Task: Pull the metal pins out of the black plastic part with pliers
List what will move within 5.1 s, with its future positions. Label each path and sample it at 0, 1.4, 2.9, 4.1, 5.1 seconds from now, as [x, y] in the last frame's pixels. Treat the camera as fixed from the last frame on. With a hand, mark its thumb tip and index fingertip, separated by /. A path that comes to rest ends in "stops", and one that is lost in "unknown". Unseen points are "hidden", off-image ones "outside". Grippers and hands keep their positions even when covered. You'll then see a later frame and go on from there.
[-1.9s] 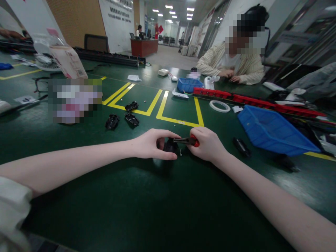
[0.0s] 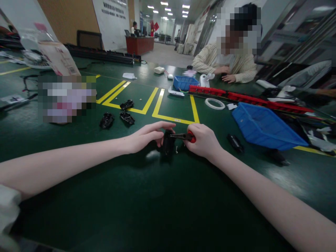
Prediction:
left hand: [165, 134]/[176, 125] [169, 147]/[174, 134] [169, 146]/[175, 133] [171, 147]/[172, 136] [169, 147]/[173, 135]

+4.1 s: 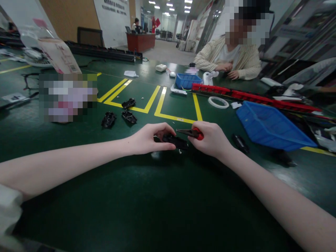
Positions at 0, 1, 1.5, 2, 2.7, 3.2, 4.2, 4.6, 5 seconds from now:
red-handled needle-nose pliers: [192, 133] [188, 138] [188, 139] [186, 140] [195, 127] [189, 123] [191, 142] [208, 140] [207, 143]
black plastic part: [175, 142] [173, 141] [171, 143] [168, 145] [162, 142] [160, 146] stops
left hand: [175, 147]/[176, 136] [173, 147]/[177, 135] [173, 147]/[176, 140] [172, 137]/[175, 134] [168, 137]/[172, 134] [163, 148]/[162, 139] [163, 153]/[163, 143] [162, 150]/[161, 142] [161, 150]/[163, 141]
right hand: [189, 135]/[197, 137] [188, 141]/[193, 141] [187, 141]/[194, 141] [185, 143]/[193, 142] [194, 130]/[198, 128] [190, 126]/[196, 123] [191, 145]/[198, 144] [208, 139]/[212, 137] [207, 142]/[210, 139]

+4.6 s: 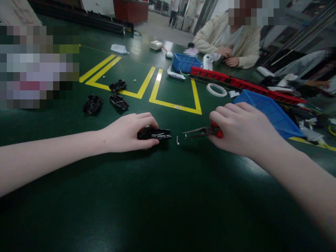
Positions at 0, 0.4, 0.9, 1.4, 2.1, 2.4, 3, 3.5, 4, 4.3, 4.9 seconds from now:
red-handled needle-nose pliers: [208, 130] [205, 132] [209, 127] [202, 133] [196, 128] [197, 132] [193, 129] [198, 128] [207, 135] [205, 134] [202, 133]
black plastic part: [154, 134] [155, 137] [155, 137] [156, 138] stops
right hand: [208, 129]/[212, 127] [206, 131]/[209, 128] [209, 127]/[211, 125] [203, 134]/[207, 134] [196, 127]/[198, 124] [199, 128]/[199, 124] [196, 128]/[198, 124] [197, 128]/[198, 124] [207, 135]/[213, 135] [206, 135]/[213, 136] [198, 133]/[203, 132]

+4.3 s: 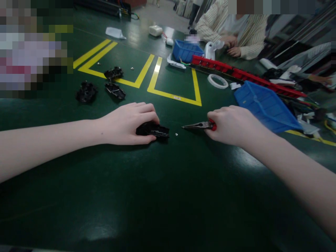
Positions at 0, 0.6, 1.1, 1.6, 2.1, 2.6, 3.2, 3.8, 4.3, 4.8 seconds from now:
red-handled needle-nose pliers: [205, 125] [202, 122] [202, 141] [201, 140] [203, 138] [210, 144] [210, 138] stops
black plastic part: [153, 130] [155, 130] [185, 105] [195, 96] stops
black plastic part: [115, 91] [115, 91] [115, 91] [115, 91] [117, 91] [137, 114] [150, 130] [141, 127] [151, 123] [140, 113]
left hand: [155, 136]/[157, 125] [157, 136]/[158, 125] [185, 109]/[182, 102] [191, 106]/[192, 86] [116, 90]/[126, 82] [132, 116]/[141, 111] [148, 134]/[155, 124] [148, 139]/[144, 125] [142, 119]/[149, 117] [140, 120]/[139, 107]
right hand: [206, 126]/[213, 128] [197, 123]/[203, 122] [198, 141]/[197, 134] [198, 141]/[197, 134] [201, 139]/[199, 133] [204, 154]/[202, 128] [195, 137]/[183, 132] [154, 129]/[154, 131] [165, 138]/[161, 135] [139, 135]/[137, 132]

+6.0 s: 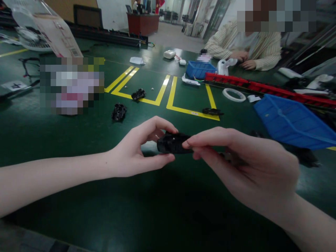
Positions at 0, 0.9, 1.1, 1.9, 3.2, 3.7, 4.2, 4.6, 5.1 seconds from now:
red-handled needle-nose pliers: [229, 157] [229, 157] [229, 157] [229, 157] [201, 138] [202, 143] [199, 148] [200, 147] [198, 149]
black plastic part: [174, 143] [171, 188] [170, 185] [170, 158] [170, 144] [167, 142] stops
left hand: [171, 157]/[176, 135] [182, 208]/[229, 160] [178, 205]/[214, 159] [171, 164]/[187, 148] [167, 150]/[172, 144] [167, 150]/[177, 133] stops
right hand: [197, 148]/[186, 147] [185, 178]/[182, 183] [188, 178]/[185, 183] [178, 161]/[175, 159] [206, 147]/[209, 125] [208, 152]/[212, 129] [205, 157]/[207, 140] [206, 157]/[208, 140] [204, 159]/[206, 143]

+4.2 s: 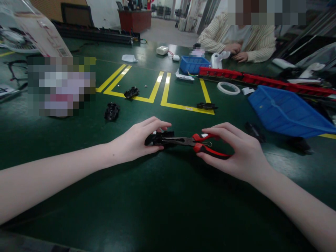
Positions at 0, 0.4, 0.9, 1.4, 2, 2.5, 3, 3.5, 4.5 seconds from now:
red-handled needle-nose pliers: [194, 142] [195, 141] [192, 143] [192, 144] [215, 130] [225, 124] [229, 133] [225, 134] [229, 131]
black plastic part: [160, 139] [160, 139] [160, 138] [160, 139] [163, 139] [166, 138] [169, 138] [170, 138] [175, 139]
left hand: [161, 145]/[171, 127] [161, 145]/[171, 128] [162, 146]/[171, 129] [161, 145]/[171, 134] [160, 146]/[163, 139] [162, 142]/[163, 141] [160, 139]/[161, 139] [159, 141]/[163, 140] [170, 144]/[169, 143]
right hand: [200, 151]/[201, 134] [201, 151]/[201, 134] [199, 152]/[200, 137] [198, 154]/[201, 139] [212, 138]/[215, 125] [209, 131]/[204, 126] [204, 139]/[206, 131] [202, 137]/[198, 127] [208, 136]/[197, 122]

